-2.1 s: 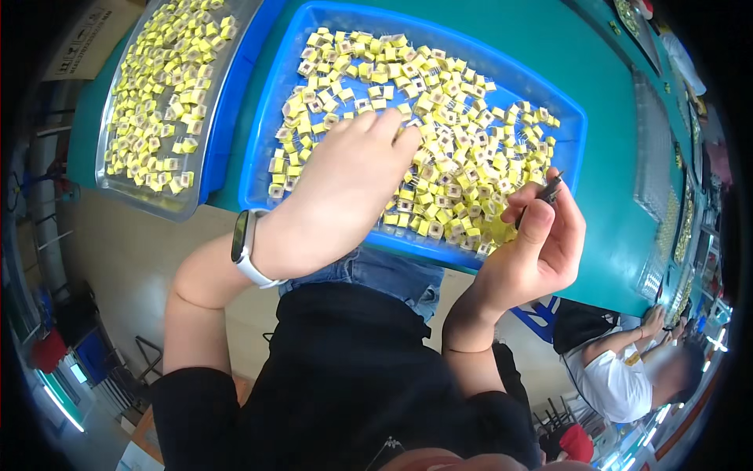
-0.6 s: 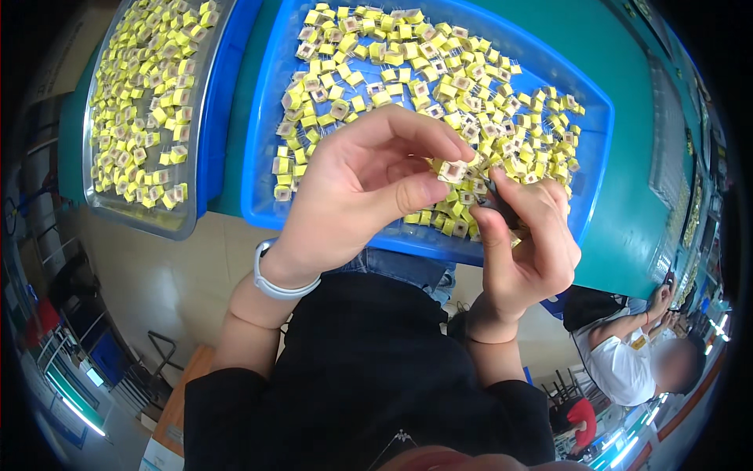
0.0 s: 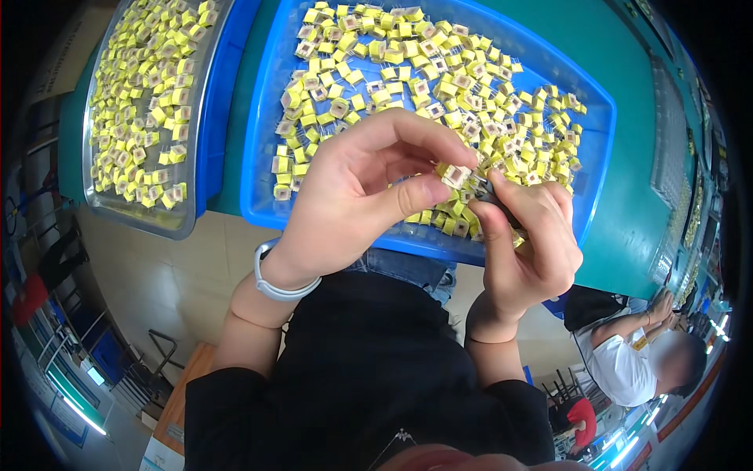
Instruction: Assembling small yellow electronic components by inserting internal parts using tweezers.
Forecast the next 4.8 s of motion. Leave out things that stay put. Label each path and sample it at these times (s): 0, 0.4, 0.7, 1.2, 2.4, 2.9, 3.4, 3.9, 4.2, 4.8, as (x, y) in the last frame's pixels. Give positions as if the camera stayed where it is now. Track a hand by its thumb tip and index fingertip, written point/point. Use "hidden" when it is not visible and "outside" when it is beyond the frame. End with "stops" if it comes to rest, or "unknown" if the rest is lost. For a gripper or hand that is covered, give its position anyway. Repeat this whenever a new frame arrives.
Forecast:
black tweezers: (499, 204) (500, 204) (493, 208) (527, 188) (494, 213) (482, 212) (483, 217) (480, 216) (498, 211) (505, 211)
small yellow component: (455, 175) (438, 165) (444, 184) (361, 121) hidden hidden hidden hidden hidden hidden
small yellow component: hidden hidden hidden hidden (441, 184) (440, 181) (439, 197) (441, 204) (400, 168) hidden
small yellow component: hidden hidden hidden hidden (389, 165) (389, 168) (385, 174) (380, 180) (376, 184) hidden
left hand: (442, 194)/(448, 155) (422, 154)/(440, 144) (434, 163)/(456, 170) (388, 130)/(400, 116) (444, 224)/(435, 163) (459, 226)/(445, 169) (442, 163)/(443, 189) (441, 173)/(443, 196) (378, 111)/(425, 177) (383, 185)/(380, 169)
right hand: (468, 204)/(496, 180) (464, 205)/(497, 175) (456, 210)/(488, 176) (496, 196)/(528, 168) (459, 214)/(491, 177) (451, 217)/(479, 184) (451, 223)/(483, 191) (450, 224)/(479, 192) (466, 212)/(496, 181) (471, 212)/(499, 178)

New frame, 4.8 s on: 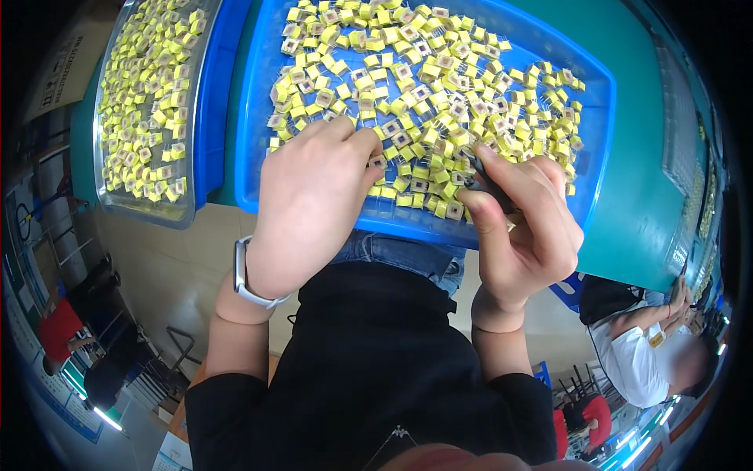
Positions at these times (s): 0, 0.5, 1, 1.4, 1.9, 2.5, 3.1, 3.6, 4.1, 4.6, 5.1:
black tweezers: (492, 187) (496, 173) (498, 173) (489, 175) (480, 181) (471, 183) (478, 185) (484, 190) (504, 176) (504, 178) (495, 177)
small yellow component: hidden (469, 160) (444, 137) (448, 140) (423, 146) (424, 157) (418, 161) (409, 157) hidden hidden hidden
left hand: (376, 171)/(371, 155) (460, 169)/(476, 149) (416, 125)/(456, 123) (417, 127)/(456, 127) (401, 93)/(429, 162) (404, 91)/(412, 180) (397, 97)/(407, 179) (387, 97)/(426, 176) (360, 53)/(356, 65) (364, 71)/(347, 64) (416, 118)/(443, 125)
right hand: (457, 191)/(483, 153) (472, 175)/(490, 139) (467, 173)/(497, 138) (454, 178)/(482, 145) (448, 178)/(472, 155) (443, 192)/(470, 162) (441, 195)/(473, 160) (446, 197)/(477, 161) (470, 177)/(496, 152) (467, 175)/(497, 151) (462, 178)/(487, 146)

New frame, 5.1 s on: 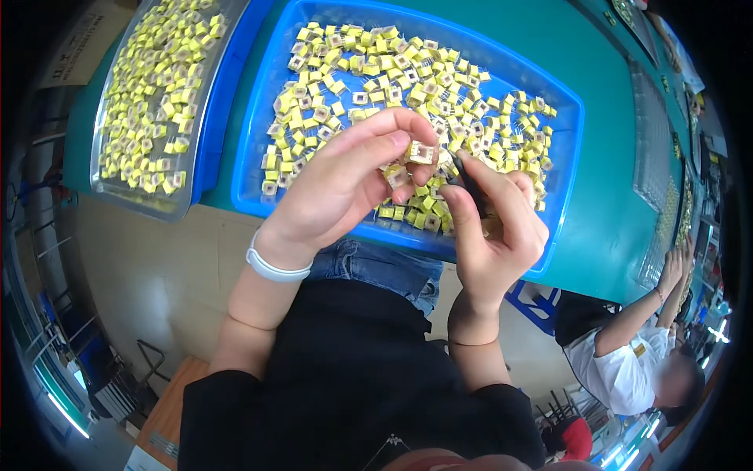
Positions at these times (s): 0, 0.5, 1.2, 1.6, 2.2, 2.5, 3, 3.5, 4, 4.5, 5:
black tweezers: (471, 186) (457, 192) (462, 192) (469, 186) (470, 188) (488, 182) (486, 186) (466, 187) (454, 197) (449, 190) (444, 187)
small yellow component: (421, 154) (419, 160) (420, 161) (417, 146) (410, 145) hidden hidden hidden hidden hidden hidden
small yellow component: (397, 175) (387, 180) (388, 182) (386, 133) (386, 133) hidden hidden hidden hidden hidden hidden
small yellow component: hidden hidden hidden hidden hidden hidden (414, 149) (414, 147) (401, 160) stops
left hand: (403, 130)/(426, 139) (398, 134)/(421, 148) (404, 136)/(423, 149) (399, 156)/(406, 133) (398, 143)/(397, 144) (394, 125)/(406, 140) (410, 162)/(401, 147) (414, 163)/(405, 131) (402, 178)/(397, 143) (404, 166)/(410, 137) (401, 165)/(406, 142)
right hand: (441, 188)/(464, 159) (435, 194)/(459, 168) (435, 192)/(458, 169) (434, 191)/(462, 159) (437, 193)/(458, 162) (454, 186)/(487, 157) (451, 188)/(484, 161) (436, 192)/(454, 163) (425, 199)/(441, 168) (422, 194)/(440, 158) (417, 195)/(438, 158)

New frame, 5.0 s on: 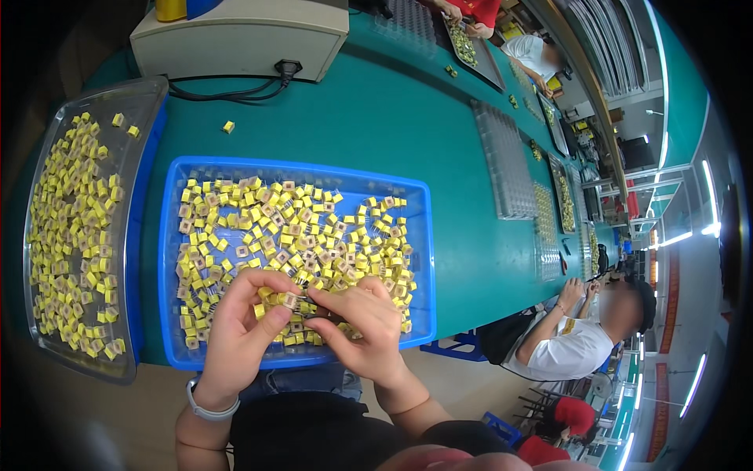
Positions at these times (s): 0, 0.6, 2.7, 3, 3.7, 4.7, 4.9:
black tweezers: (326, 312) (327, 313) (326, 313) (326, 312) (324, 313) (295, 305) (298, 305)
small yellow component: (287, 300) (287, 300) hidden (287, 298) (284, 299) (253, 290) (255, 286)
right hand: (308, 324)/(314, 293) (306, 325)/(312, 293) (307, 323)/(311, 291) (307, 323)/(311, 291) (308, 321)/(311, 292) (294, 313)/(301, 280) (295, 316)/(301, 283)

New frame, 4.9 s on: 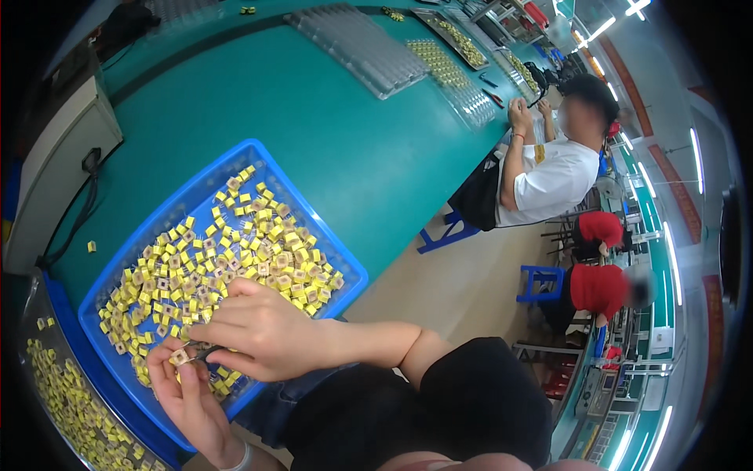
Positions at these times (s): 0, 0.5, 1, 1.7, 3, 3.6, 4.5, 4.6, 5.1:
black tweezers: (208, 351) (215, 351) (230, 333) (234, 328) (233, 332) (232, 343) (236, 329) (236, 328) (232, 324)
small yellow component: (179, 357) (186, 350) (187, 352) (189, 344) (186, 354) (202, 361) hidden hidden hidden
left hand: (184, 362)/(170, 349) (186, 356)/(172, 345) (194, 360)/(179, 349) (193, 352)/(180, 338) (184, 362)/(176, 344) (176, 366)/(202, 347) (200, 365)/(175, 337) (205, 362)/(182, 333) (206, 358)/(183, 323)
right hand: (217, 358)/(194, 334) (220, 362)/(188, 340) (229, 346)/(206, 329) (231, 342)/(212, 325) (230, 345)/(212, 323) (233, 356)/(213, 334) (235, 343)/(210, 324) (234, 341)/(209, 322) (229, 338)/(206, 317)

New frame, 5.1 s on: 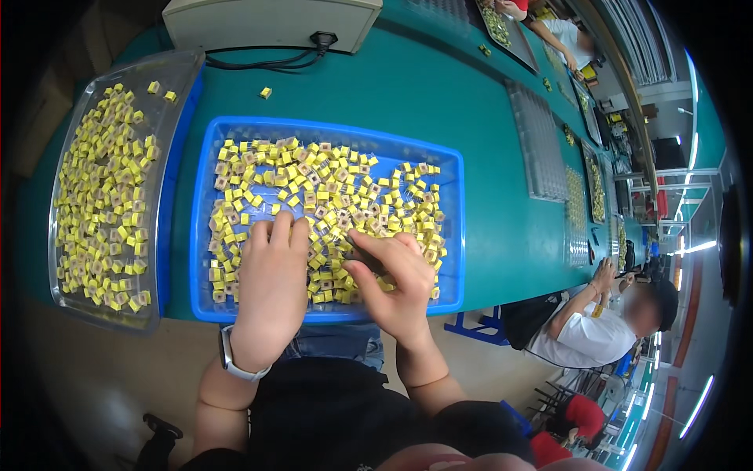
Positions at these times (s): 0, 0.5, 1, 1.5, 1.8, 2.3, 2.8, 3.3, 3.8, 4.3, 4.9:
black tweezers: (367, 258) (362, 259) (359, 258) (371, 253) (377, 244) (367, 258) (363, 262) (361, 267) (359, 268) (374, 258) (322, 393)
small yellow component: hidden hidden hidden hidden (332, 240) (325, 242) (323, 242) (321, 253) (321, 254) hidden hidden
left hand: (290, 261)/(302, 220) (301, 263)/(310, 235) (297, 256)/(308, 236) (313, 265)/(312, 232) (324, 246)/(334, 220) (322, 248)/(322, 226) (320, 248)/(323, 228) (308, 240)/(334, 247) (310, 241)/(334, 250) (299, 241)/(300, 245) (284, 261)/(291, 250)
right hand: (348, 265)/(354, 235) (345, 264)/(350, 232) (340, 266)/(348, 230) (356, 262)/(363, 231) (364, 255)/(376, 227) (349, 269)/(360, 239) (345, 270)/(356, 242) (342, 275)/(352, 251) (344, 271)/(348, 250) (353, 267)/(365, 238) (339, 395)/(345, 391)

